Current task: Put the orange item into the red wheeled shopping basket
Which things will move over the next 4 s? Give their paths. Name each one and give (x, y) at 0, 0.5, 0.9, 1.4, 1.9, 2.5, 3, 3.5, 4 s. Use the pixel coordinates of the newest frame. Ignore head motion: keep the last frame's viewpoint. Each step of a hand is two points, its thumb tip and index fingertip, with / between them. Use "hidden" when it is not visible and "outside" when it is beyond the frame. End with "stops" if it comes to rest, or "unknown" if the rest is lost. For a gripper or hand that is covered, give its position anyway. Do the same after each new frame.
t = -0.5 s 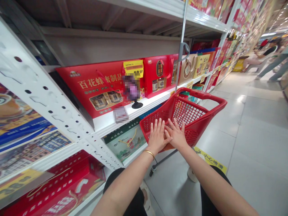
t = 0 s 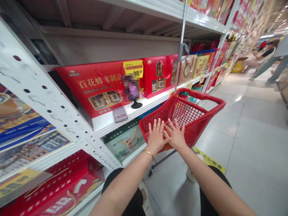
orange cloth: (168, 146) (167, 146) (178, 140) (177, 141) (178, 140) (178, 139) (180, 140) (179, 139) (176, 142)
right hand: (165, 131)/(163, 124) (165, 131)/(163, 125) (178, 124)/(177, 119) (176, 125)/(177, 119) (179, 125)/(180, 118) (179, 124)/(180, 118) (181, 125)/(181, 119) (179, 124)/(180, 119) (175, 128)/(175, 122)

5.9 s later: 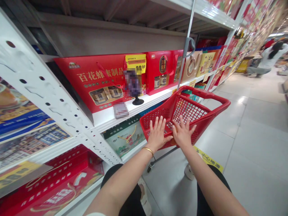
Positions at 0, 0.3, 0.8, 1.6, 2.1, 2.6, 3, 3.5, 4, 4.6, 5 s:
orange cloth: (174, 141) (176, 140) (168, 144) (165, 145) (190, 133) (205, 124) (179, 138) (168, 145) (177, 129) (177, 138) (178, 133)
right hand: (174, 127)/(173, 121) (176, 126)/(175, 120) (168, 130)/(165, 125) (164, 132)/(163, 127) (189, 119)/(188, 116) (209, 109)/(211, 102) (180, 124)/(180, 117) (169, 129)/(167, 124) (181, 111)/(182, 114) (173, 120)/(175, 126) (172, 115)/(176, 123)

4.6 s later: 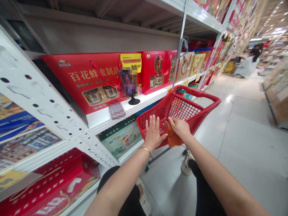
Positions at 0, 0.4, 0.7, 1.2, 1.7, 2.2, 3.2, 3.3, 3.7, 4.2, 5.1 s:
orange cloth: (174, 136) (175, 130) (168, 132) (171, 138) (172, 137) (171, 139) (168, 140) (175, 136) (169, 140) (174, 139) (172, 143)
right hand: (169, 118)/(172, 124) (169, 113)/(172, 121) (165, 114)/(166, 116) (164, 123)/(165, 117) (167, 125)/(171, 128) (168, 126)/(168, 117) (164, 129)/(161, 126) (171, 124)/(169, 123) (164, 127)/(162, 123) (169, 126)/(168, 122) (168, 132)/(165, 125)

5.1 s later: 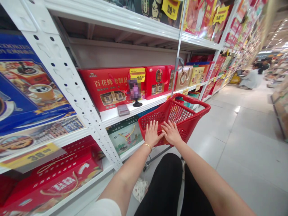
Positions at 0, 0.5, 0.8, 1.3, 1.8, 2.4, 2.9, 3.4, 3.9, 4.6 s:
orange cloth: (166, 140) (162, 135) (168, 132) (163, 134) (163, 135) (161, 132) (160, 135) (161, 134) (162, 133) (160, 134)
left hand: (165, 133)/(158, 121) (163, 132)/(156, 121) (164, 133)/(156, 121) (159, 131)/(153, 122) stops
right hand: (163, 130)/(161, 126) (161, 129)/(160, 125) (168, 126)/(167, 120) (163, 128)/(161, 122) (163, 128)/(161, 122) (161, 128)/(161, 120) (159, 128)/(158, 123) (155, 128)/(154, 126) (161, 127)/(161, 120) (158, 131)/(157, 124)

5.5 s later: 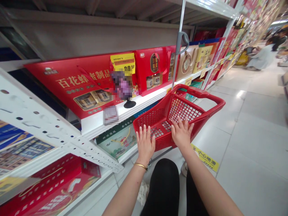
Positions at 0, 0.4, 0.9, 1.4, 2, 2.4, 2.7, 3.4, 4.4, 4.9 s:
orange cloth: (175, 138) (175, 139) (166, 138) (167, 136) (173, 133) (182, 134) (172, 132) hidden (173, 132) hidden
right hand: (172, 126)/(172, 121) (172, 128)/(170, 122) (159, 136)/(157, 130) (158, 136)/(157, 130) (160, 134)/(159, 128) (176, 126)/(175, 120) (159, 135)/(158, 129) (167, 133)/(165, 125) (162, 135)/(161, 127) (170, 132)/(169, 124)

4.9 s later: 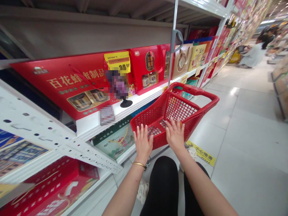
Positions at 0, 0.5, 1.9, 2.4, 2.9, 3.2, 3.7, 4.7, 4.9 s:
orange cloth: hidden hidden (211, 126) (227, 151) (229, 181) (257, 195) (252, 175) outside outside
red wheeled shopping basket: (171, 115) (171, 115) (178, 123) (190, 140) (188, 161) (187, 157) (180, 159) (183, 199) (182, 194)
left hand: (151, 135)/(147, 125) (152, 135)/(148, 126) (183, 139)/(178, 126) (179, 136)/(176, 125) (212, 137)/(206, 123) (218, 145)/(206, 128) (217, 150)/(208, 131) (203, 173)/(200, 148) (201, 169)/(198, 147)
right hand: (168, 129)/(166, 122) (183, 120)/(182, 114) (212, 111)/(211, 113) (229, 132)/(225, 133) (221, 159)/(216, 152) (254, 166)/(265, 148) (262, 155)/(258, 140) outside/(255, 191) (268, 210)/(261, 183)

